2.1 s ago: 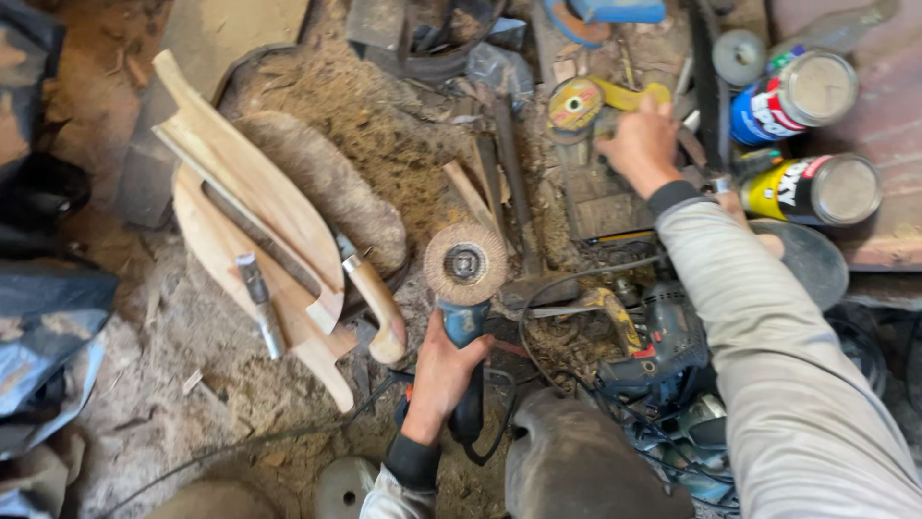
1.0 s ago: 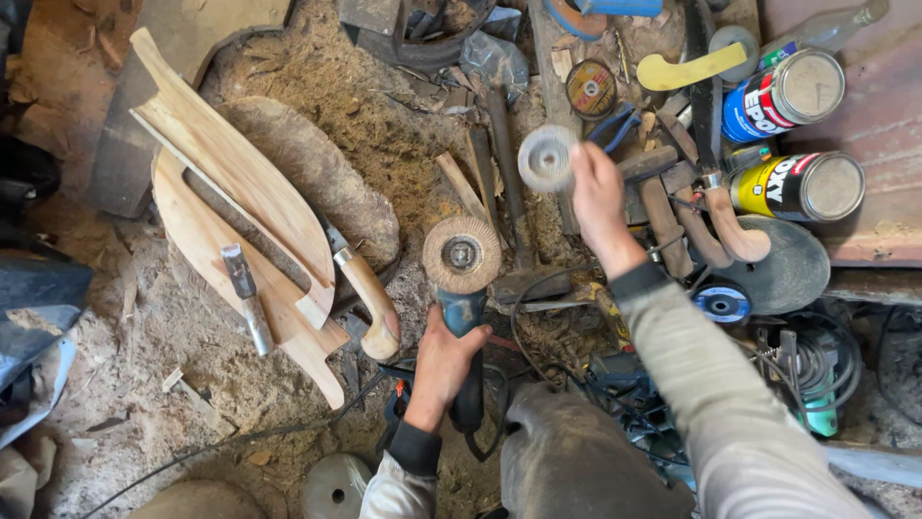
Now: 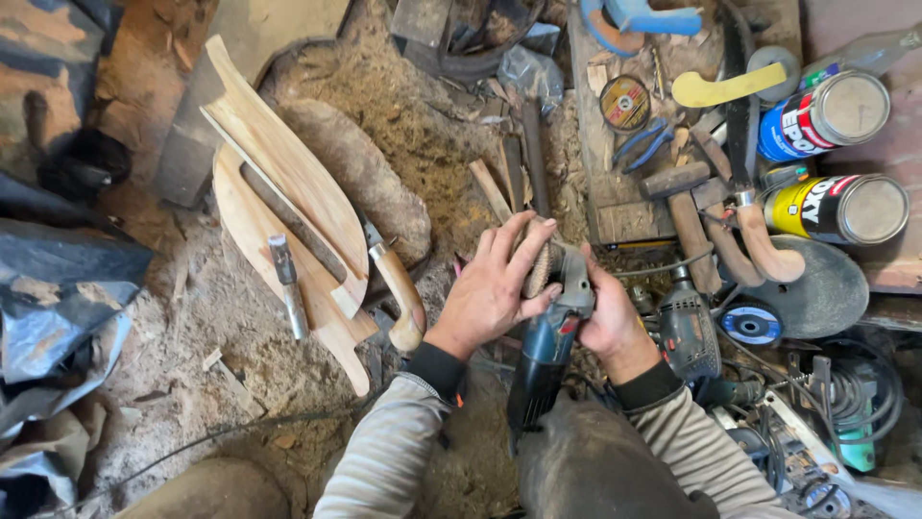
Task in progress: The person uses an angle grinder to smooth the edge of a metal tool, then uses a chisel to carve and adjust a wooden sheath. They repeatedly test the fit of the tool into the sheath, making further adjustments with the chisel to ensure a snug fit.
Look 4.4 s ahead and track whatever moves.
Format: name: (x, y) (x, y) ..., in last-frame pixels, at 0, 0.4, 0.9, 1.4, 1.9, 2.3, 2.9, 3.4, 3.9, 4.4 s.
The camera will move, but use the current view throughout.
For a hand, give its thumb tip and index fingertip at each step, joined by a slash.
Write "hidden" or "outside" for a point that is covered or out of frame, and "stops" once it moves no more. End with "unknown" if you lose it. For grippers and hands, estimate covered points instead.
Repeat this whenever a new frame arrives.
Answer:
blue angle grinder: (550, 334) (560, 328) (541, 335) (540, 330) (541, 327) (551, 321) (572, 319) (565, 323) (558, 326) (546, 332)
worn tan flap disc with blue back: (539, 265) (549, 269) (492, 276) (513, 265) (522, 256) (530, 248) (570, 248) (568, 252) (548, 258) (541, 259)
gray flap disc with yellow back: hidden hidden hidden (433, 205) (476, 241) (480, 256) (474, 277) stops
left hand: (558, 297)/(547, 227) (576, 283)/(553, 210) (474, 233)/(493, 223) (434, 237)/(431, 199) (499, 239)/(486, 228) (456, 235)/(485, 250) (554, 253)/(560, 238) (558, 263)/(571, 244) (522, 243)/(535, 259) (527, 248)/(529, 233)
right hand: (583, 260)/(544, 260) (593, 258)/(556, 249) (567, 261)/(520, 268) (576, 251)/(523, 265) (566, 250)/(524, 258) (589, 244)/(534, 255) (612, 236)/(551, 241) (609, 257)/(553, 255) (590, 259)/(537, 267) (595, 269)/(532, 268)

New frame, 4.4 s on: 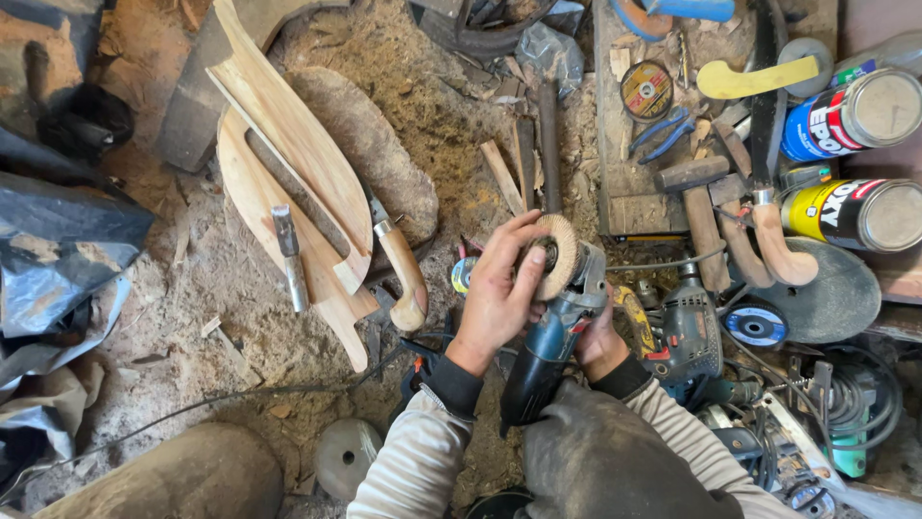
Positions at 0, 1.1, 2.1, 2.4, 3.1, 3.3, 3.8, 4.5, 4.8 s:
blue angle grinder: (552, 337) (552, 331) (574, 325) (598, 313) (592, 312) (594, 326) (597, 339) (597, 349) (597, 340)
worn tan flap disc with blue back: (552, 257) (541, 250) (522, 252) stops
gray flap disc with yellow back: (464, 275) (464, 275) hidden hidden (641, 270) (653, 278) (643, 281) (663, 283) (660, 280)
left hand: (539, 249)/(543, 232) (553, 268)/(532, 234) (484, 292)/(469, 253) (511, 295)/(506, 287) (651, 304)/(648, 267) (660, 307)/(662, 270) (621, 289)/(611, 261) (656, 299)/(663, 277) (646, 297)/(669, 279)
right hand: (611, 273)/(541, 266) (589, 252)/(551, 248) (617, 261)/(582, 261) (636, 255)/(602, 254) (592, 268)/(568, 274) (588, 268)/(567, 275) (609, 277)/(605, 301) (595, 271)/(585, 277) (597, 270)/(586, 275)

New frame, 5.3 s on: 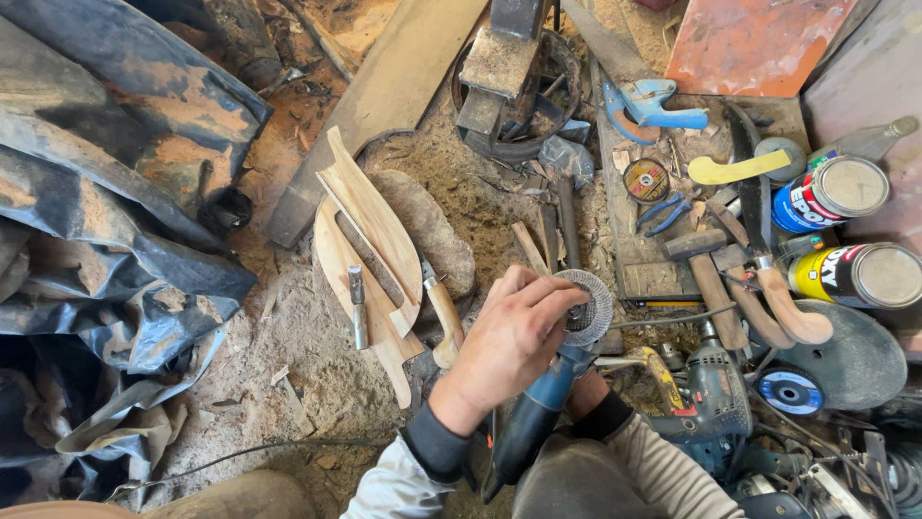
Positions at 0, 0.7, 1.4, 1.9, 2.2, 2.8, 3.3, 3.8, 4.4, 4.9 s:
blue angle grinder: (547, 392) (543, 391) (545, 387) (538, 371) (538, 377) (538, 349) (567, 340) (571, 342) (569, 339) (581, 286)
gray flap disc with yellow back: (581, 306) (569, 307) (556, 302) (515, 303) (507, 314) (504, 280) (551, 269) (556, 271) (545, 272) (532, 240)
short steel tool with round shank: (357, 306) (357, 306) (357, 306) (357, 306) (357, 306) (357, 306) (352, 292) (413, 302) (453, 267) (451, 294)
wooden sheath half with straight ridge: (373, 222) (373, 222) (373, 222) (373, 222) (373, 222) (373, 222) (373, 222) (363, 215) (355, 221) (355, 221)
wooden sheath half with curved cutout: (349, 291) (349, 291) (349, 291) (349, 291) (349, 291) (349, 291) (349, 291) (342, 282) (327, 280) (327, 280)
knife with curved wooden handle: (442, 307) (442, 307) (442, 307) (442, 307) (442, 307) (442, 307) (442, 307) (409, 285) (373, 325) (373, 325)
left hand: (563, 331)/(577, 297) (546, 333)/(568, 306) (526, 320)/(540, 279) (507, 338)/(471, 302) (530, 328)/(506, 281) (512, 300)/(465, 248) (379, 307)/(362, 307) (416, 325)/(394, 305) (444, 286)/(439, 277) (467, 312)/(449, 315)
right hand: (549, 328)/(535, 331) (552, 337)/(542, 343) (557, 319)/(531, 325) (584, 294)/(534, 300) (574, 297)/(526, 313) (536, 333)/(522, 321) (594, 320)/(554, 317) (595, 318)/(556, 322) (577, 320)/(559, 306) (557, 281)/(581, 240)

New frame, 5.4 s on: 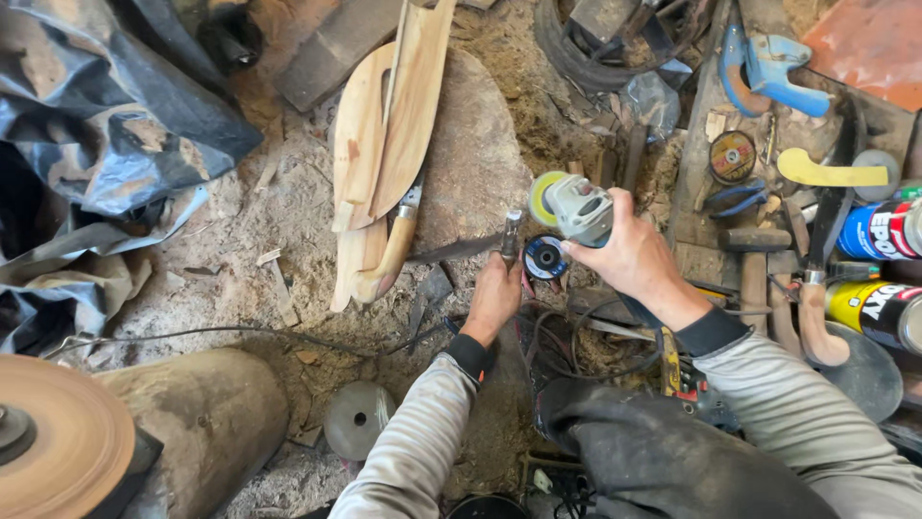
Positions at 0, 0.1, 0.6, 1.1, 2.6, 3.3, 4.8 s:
blue angle grinder: (598, 234) (582, 235) (566, 236) (565, 229) (566, 237) (566, 240) (554, 239)
gray flap disc with yellow back: (549, 198) (539, 203) (528, 205) (528, 200) (529, 207) (530, 211) (520, 212)
left hand: (520, 263)/(509, 263) (519, 262)/(507, 264) (516, 260)/(504, 259) (511, 259)/(497, 259) (504, 261)/(490, 261) stops
right hand: (565, 246)/(607, 190) (558, 251)/(600, 193) (545, 253)/(587, 197) (540, 247)/(583, 190) (549, 256)/(586, 199) (550, 258)/(585, 203) (543, 256)/(577, 201)

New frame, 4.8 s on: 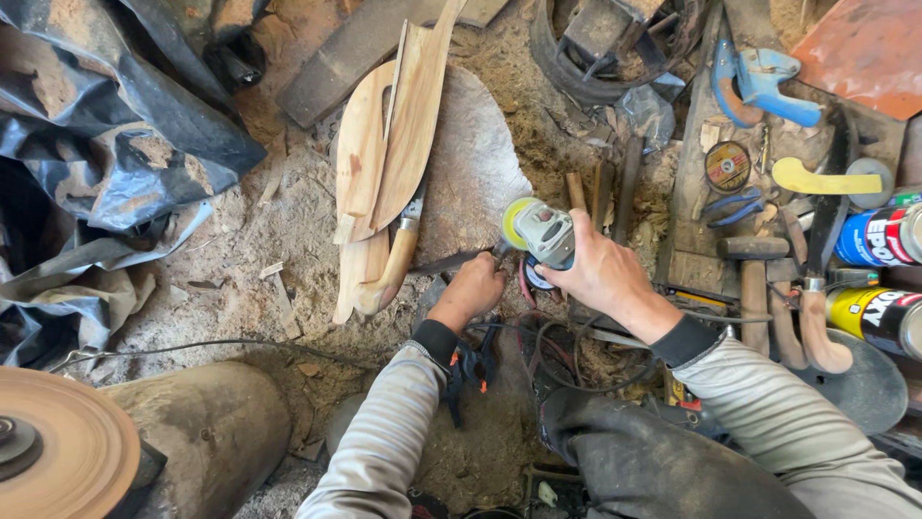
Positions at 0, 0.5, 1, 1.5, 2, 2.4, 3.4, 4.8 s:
blue angle grinder: (556, 248) (617, 238) (565, 250) (562, 246) (548, 255) (578, 247) (588, 247) (594, 247)
gray flap disc with yellow back: (521, 222) (574, 197) (531, 221) (530, 216) (518, 227) (543, 216) (546, 213) (553, 212)
short steel tool with round shank: (500, 251) (507, 237) (504, 249) (505, 247) (506, 243) (508, 240) (520, 244) (527, 245)
left hand: (503, 271)/(489, 270) (491, 267)/(485, 258) (494, 274)/(489, 269) (491, 274)/(488, 264) (491, 276)/(487, 268) (491, 276)/(486, 268) (527, 261)/(512, 265) (533, 263)/(516, 264)
right hand: (545, 265)/(578, 210) (583, 246)/(634, 202) (547, 274)/(583, 218) (545, 265)/(583, 209) (540, 275)/(571, 219) (556, 265)/(595, 208) (555, 261)/(600, 216) (560, 256)/(610, 212)

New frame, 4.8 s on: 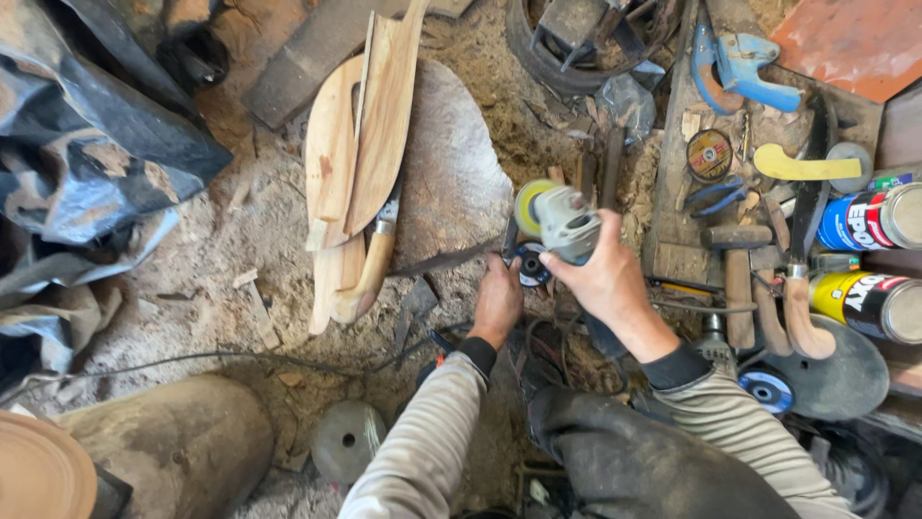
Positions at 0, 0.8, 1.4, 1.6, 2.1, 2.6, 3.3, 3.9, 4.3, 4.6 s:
left hand: (517, 260)/(500, 260) (519, 254)/(504, 256) (517, 254)/(499, 249) (519, 255)/(500, 253) (519, 255)/(505, 258) (518, 254)/(504, 258) (518, 256)/(506, 262) (517, 255)/(504, 256) (517, 256)/(503, 261) (494, 258)/(512, 268)
right hand: (543, 253)/(593, 205) (539, 255)/(584, 216) (540, 250)/(586, 213) (539, 253)/(583, 213) (537, 255)/(581, 215) (541, 255)/(585, 215) (539, 253)/(583, 214) (548, 249)/(594, 211) (553, 246)/(600, 213) (560, 247)/(608, 219)

